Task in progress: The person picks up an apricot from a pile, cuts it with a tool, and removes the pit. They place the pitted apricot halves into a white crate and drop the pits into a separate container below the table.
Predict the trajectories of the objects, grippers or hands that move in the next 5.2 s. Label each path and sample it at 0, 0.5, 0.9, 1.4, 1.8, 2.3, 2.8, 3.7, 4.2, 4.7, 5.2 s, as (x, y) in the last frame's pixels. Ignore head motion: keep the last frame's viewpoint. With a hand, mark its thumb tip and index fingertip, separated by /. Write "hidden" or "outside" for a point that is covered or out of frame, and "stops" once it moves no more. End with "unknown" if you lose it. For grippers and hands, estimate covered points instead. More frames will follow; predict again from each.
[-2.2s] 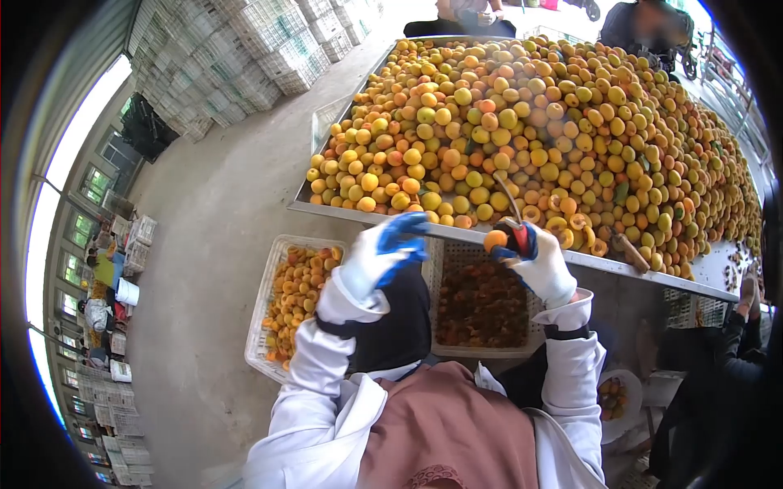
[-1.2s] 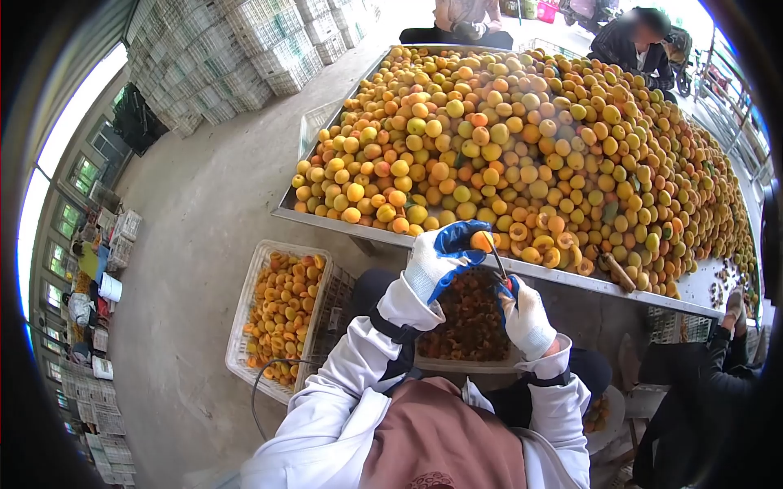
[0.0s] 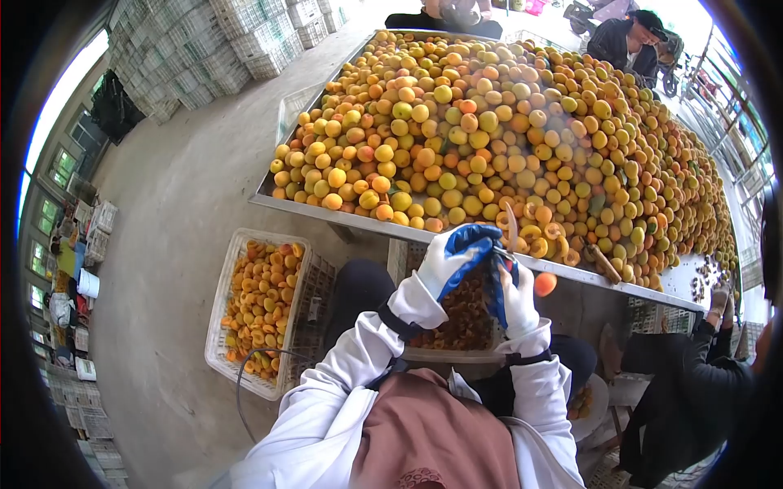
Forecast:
curved knife with red and black handle: (511, 251) (644, 279) (676, 375) (591, 397) (581, 400) (624, 389) (659, 270) (536, 243) (504, 244) (502, 240) (498, 230)
yellow apricot: hidden hidden hidden hidden hidden hidden hidden (479, 199) (490, 204) (497, 212) (491, 216)
left hand: (485, 244)/(492, 234) (483, 295)/(487, 287) (495, 323)/(493, 315) (468, 333)/(474, 323) (454, 336)/(458, 330) (453, 336)/(452, 323) (459, 211)/(466, 199) (480, 212)/(484, 187) (488, 212)/(495, 188) (494, 219)/(499, 205) (498, 211)/(499, 216)
right hand: (494, 267)/(489, 261) (651, 279)/(628, 274) (673, 377)/(668, 369) (592, 392)/(584, 394) (576, 404)/(571, 406) (615, 397)/(614, 393) (645, 284)/(643, 274) (529, 261)/(531, 257) (499, 259)/(501, 259) (491, 254)/(492, 246) (483, 250)/(476, 257)

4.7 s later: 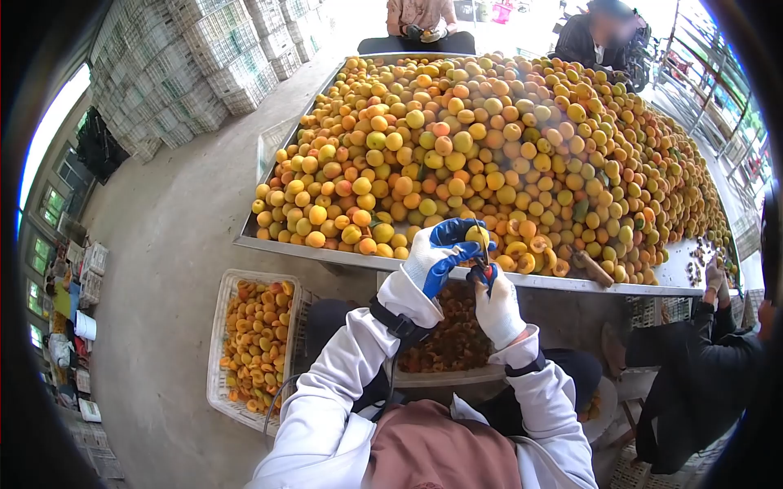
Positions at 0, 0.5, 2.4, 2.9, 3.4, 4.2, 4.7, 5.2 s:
curved knife with red and black handle: (486, 263) (482, 252) (487, 253) (541, 250) (510, 253) (499, 266) (477, 283) (480, 291)
yellow apricot: (477, 237) (473, 240) (451, 262) hidden hidden hidden hidden hidden
yellow apricot with red blush: hidden hidden hidden hidden hidden (460, 229) (456, 251) (454, 256)
left hand: (475, 245)/(479, 229) (478, 235)/(480, 240) (447, 245)/(462, 248) (251, 288)/(243, 278) (417, 237)/(404, 223) (458, 240)/(463, 211) (454, 262)/(457, 227) (454, 272)/(451, 222)
right hand: (477, 278)/(477, 270) (468, 274)/(462, 282) (481, 269)/(488, 248) (521, 262)/(520, 248) (498, 266)/(504, 260) (489, 281)/(493, 275) (474, 301)/(475, 290) (474, 309)/(476, 298)

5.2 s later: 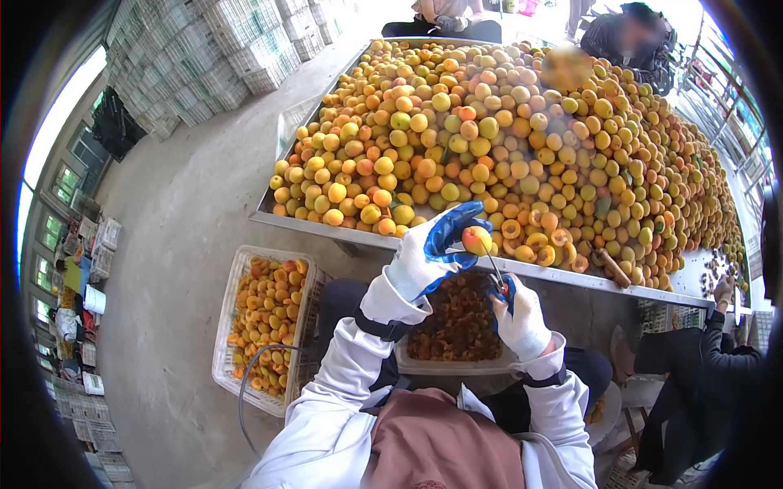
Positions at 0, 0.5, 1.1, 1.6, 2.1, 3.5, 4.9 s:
curved knife with red and black handle: (500, 280) (501, 272) (499, 266) (489, 252) (524, 245) (556, 243) (507, 267)
yellow apricot with red blush: (477, 241) (490, 253) (497, 249) (483, 253) (487, 246) hidden hidden
left hand: (476, 258)/(475, 206) (487, 264)/(495, 231) (489, 246)/(503, 241) (493, 244)/(496, 246) (480, 236)/(487, 234) (459, 225)/(462, 200) (488, 250)/(492, 205)
right hand: (493, 298)/(495, 286) (486, 290)/(488, 278) (490, 277)/(483, 273) (478, 275)/(467, 279) (506, 252)/(500, 251) (548, 249)/(549, 242) (500, 284)/(501, 280)

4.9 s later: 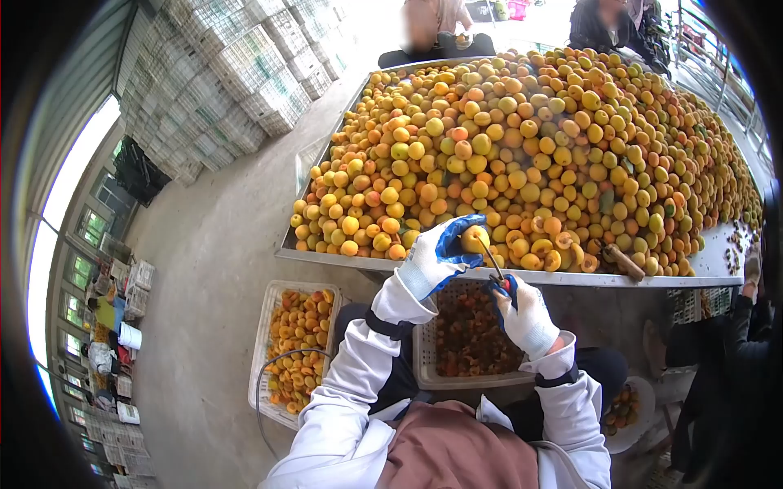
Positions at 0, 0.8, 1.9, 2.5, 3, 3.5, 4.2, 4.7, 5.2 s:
curved knife with red and black handle: (502, 276) (501, 266) (497, 273) (492, 276) (501, 269) (493, 267) (529, 250) (530, 258) (538, 247)
yellow-orange apricot: (475, 240) (491, 248) (493, 255) (494, 255) (509, 251) (500, 252) (503, 265) (494, 272) (446, 246)
left hand: (480, 262)/(479, 219) (485, 243)/(501, 242) (483, 241)/(495, 254) (486, 244)/(500, 247) (499, 246)/(514, 251) (496, 241)/(502, 254) (509, 269)/(503, 252) (485, 253)/(499, 253) (428, 231)/(471, 239)
right hand: (496, 293)/(497, 289) (491, 280)/(492, 271) (485, 282)/(484, 277) (484, 284)/(476, 283) (493, 278)/(495, 278) (484, 278)/(478, 278) (519, 255)/(514, 262) (510, 274)/(507, 255) (519, 252)/(506, 256)

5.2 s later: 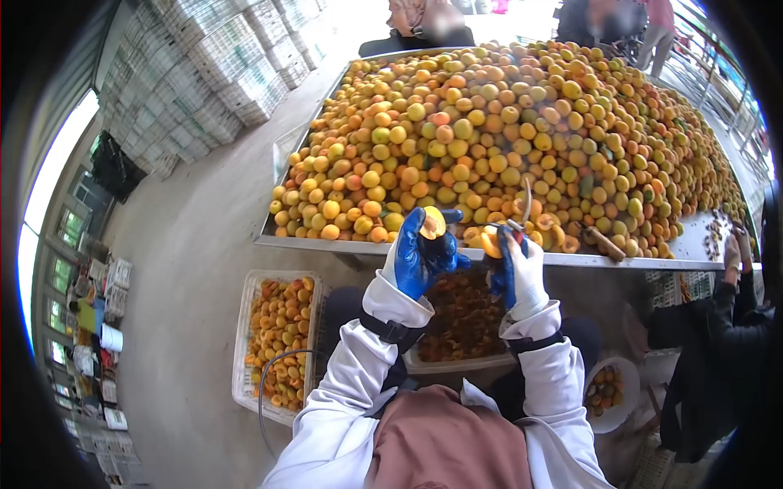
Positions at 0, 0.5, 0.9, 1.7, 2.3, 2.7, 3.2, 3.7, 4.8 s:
curved knife with red and black handle: (522, 225) (531, 221) (465, 258) (539, 245) (494, 258) (483, 263) (487, 263) (483, 262) (478, 262)
yellow-orange apricot: (432, 224) (498, 234) (352, 274) hidden hidden hidden hidden hidden hidden
large yellow apricot: hidden hidden hidden hidden (461, 214) (459, 232) (469, 238) (468, 246) (462, 237)
left hand: (415, 209)/(456, 217) (482, 214)/(490, 219) (341, 262)/(347, 259) (468, 221)/(453, 208) (461, 226)/(463, 195) (458, 243)/(444, 196) (467, 250)/(452, 195) (478, 268)/(468, 226) (463, 249)/(441, 197)
right hand: (504, 229)/(491, 234) (512, 226)/(506, 227) (456, 274)/(458, 259) (528, 251)/(533, 243) (490, 275)/(489, 265) (477, 281)/(478, 273) (474, 279)/(473, 272) (473, 282)/(471, 271) (469, 277)/(465, 274)

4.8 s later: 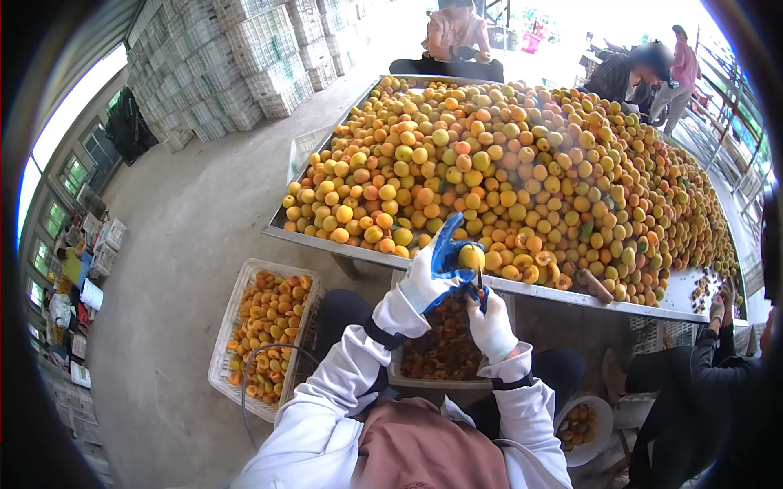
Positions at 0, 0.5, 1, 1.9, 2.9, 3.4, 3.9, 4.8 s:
curved knife with red and black handle: (481, 284) (481, 285) (492, 284) (494, 291) (508, 255) (520, 254) (532, 253) (533, 258)
large yellow apricot: (471, 258) (475, 264) (487, 264) (488, 274) (486, 259) (483, 259) (482, 251) hidden
left hand: (471, 268)/(458, 219) (474, 268)/(481, 258) (485, 270)/(494, 259) (497, 293)/(491, 254) (481, 242)/(490, 247) (474, 269)/(480, 264) (465, 246)/(474, 239) (301, 271)/(296, 255)
right hand: (470, 296)/(466, 293) (472, 298)/(468, 294) (479, 297)/(476, 294) (477, 307)/(477, 294) (492, 261)/(501, 250) (500, 257)/(494, 258) (514, 253)/(511, 250) (513, 263)/(509, 253)

